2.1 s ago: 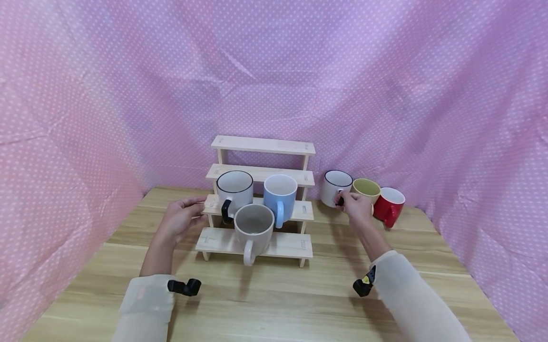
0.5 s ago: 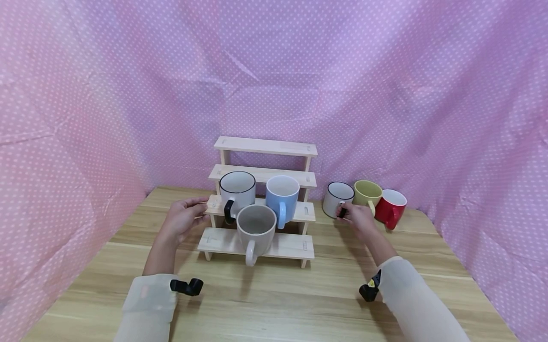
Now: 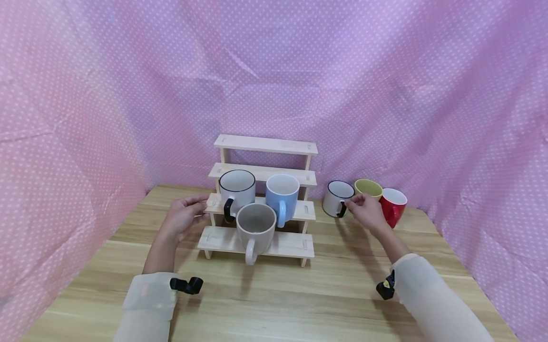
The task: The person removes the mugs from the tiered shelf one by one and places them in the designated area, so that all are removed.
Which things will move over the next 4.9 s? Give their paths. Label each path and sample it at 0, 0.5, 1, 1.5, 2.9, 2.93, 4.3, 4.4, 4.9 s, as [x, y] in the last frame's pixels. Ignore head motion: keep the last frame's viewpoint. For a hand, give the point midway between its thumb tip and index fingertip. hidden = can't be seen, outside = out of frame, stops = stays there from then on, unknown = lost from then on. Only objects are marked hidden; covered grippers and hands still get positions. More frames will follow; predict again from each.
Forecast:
light blue mug: [282, 197] [282, 197] [282, 197] [282, 197] [282, 197] [282, 197] [299, 199] [303, 198] [328, 194]
right hand: [348, 204] [337, 203] [317, 208] [294, 213] [284, 215] [285, 215] [318, 207] [322, 207] [347, 204]

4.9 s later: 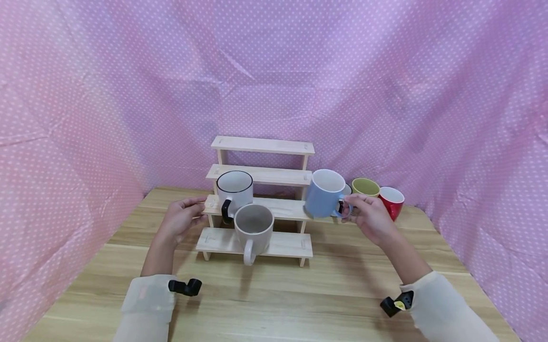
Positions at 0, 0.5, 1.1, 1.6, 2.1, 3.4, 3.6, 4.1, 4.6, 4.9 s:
light blue mug: [325, 194] [354, 195] [382, 208] [391, 216] [396, 226] [403, 232] stops
right hand: [344, 203] [373, 206] [396, 223] [406, 234] [411, 242] [419, 251] [420, 251] [422, 250] [426, 237] [421, 229]

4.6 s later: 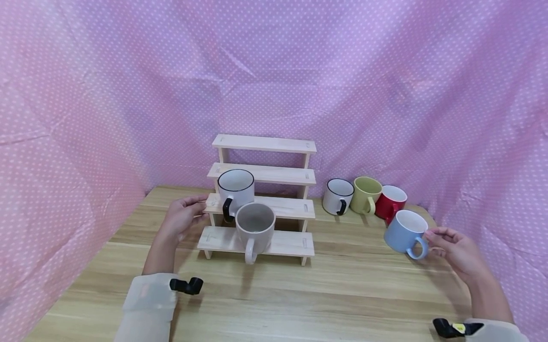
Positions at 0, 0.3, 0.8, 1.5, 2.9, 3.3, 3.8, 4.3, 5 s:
right hand: [429, 237] [424, 228] [395, 214] [349, 187] [240, 202] [227, 215] [225, 215] [222, 215] [220, 203]

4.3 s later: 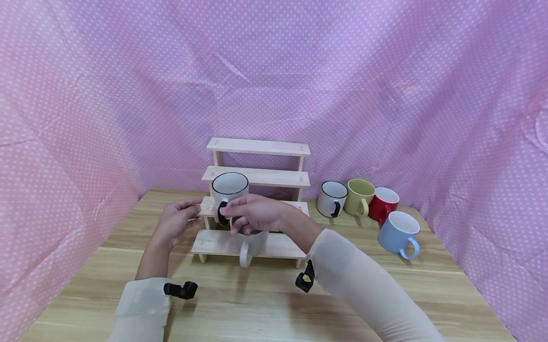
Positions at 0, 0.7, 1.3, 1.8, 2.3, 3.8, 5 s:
white mug with black rim and handle: [230, 193] [228, 191] [219, 193] [215, 180] [229, 172] [317, 161] [356, 196]
right hand: [217, 217] [215, 205] [217, 204] [221, 194] [241, 182] [326, 173] [362, 211]

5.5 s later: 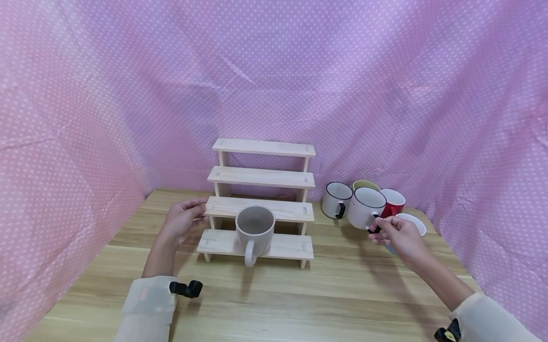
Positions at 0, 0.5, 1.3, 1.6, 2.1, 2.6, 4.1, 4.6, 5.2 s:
white mug with black rim and handle: [366, 208] [368, 226] [376, 234] stops
right hand: [375, 225] [377, 241] [379, 251] [379, 253] [380, 252] [385, 241] [282, 252] [256, 267] [248, 266]

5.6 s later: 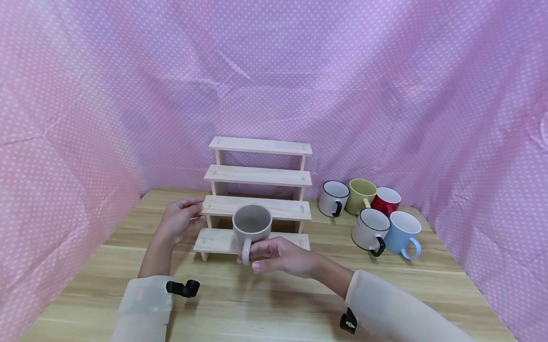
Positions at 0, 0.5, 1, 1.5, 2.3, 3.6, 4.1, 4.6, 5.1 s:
beige mug: [252, 230] [254, 228] [259, 229] [269, 229] [300, 230] [338, 229] stops
right hand: [243, 266] [251, 255] [269, 248] [291, 237] [324, 238] [354, 242] [356, 244] [357, 244] [352, 242]

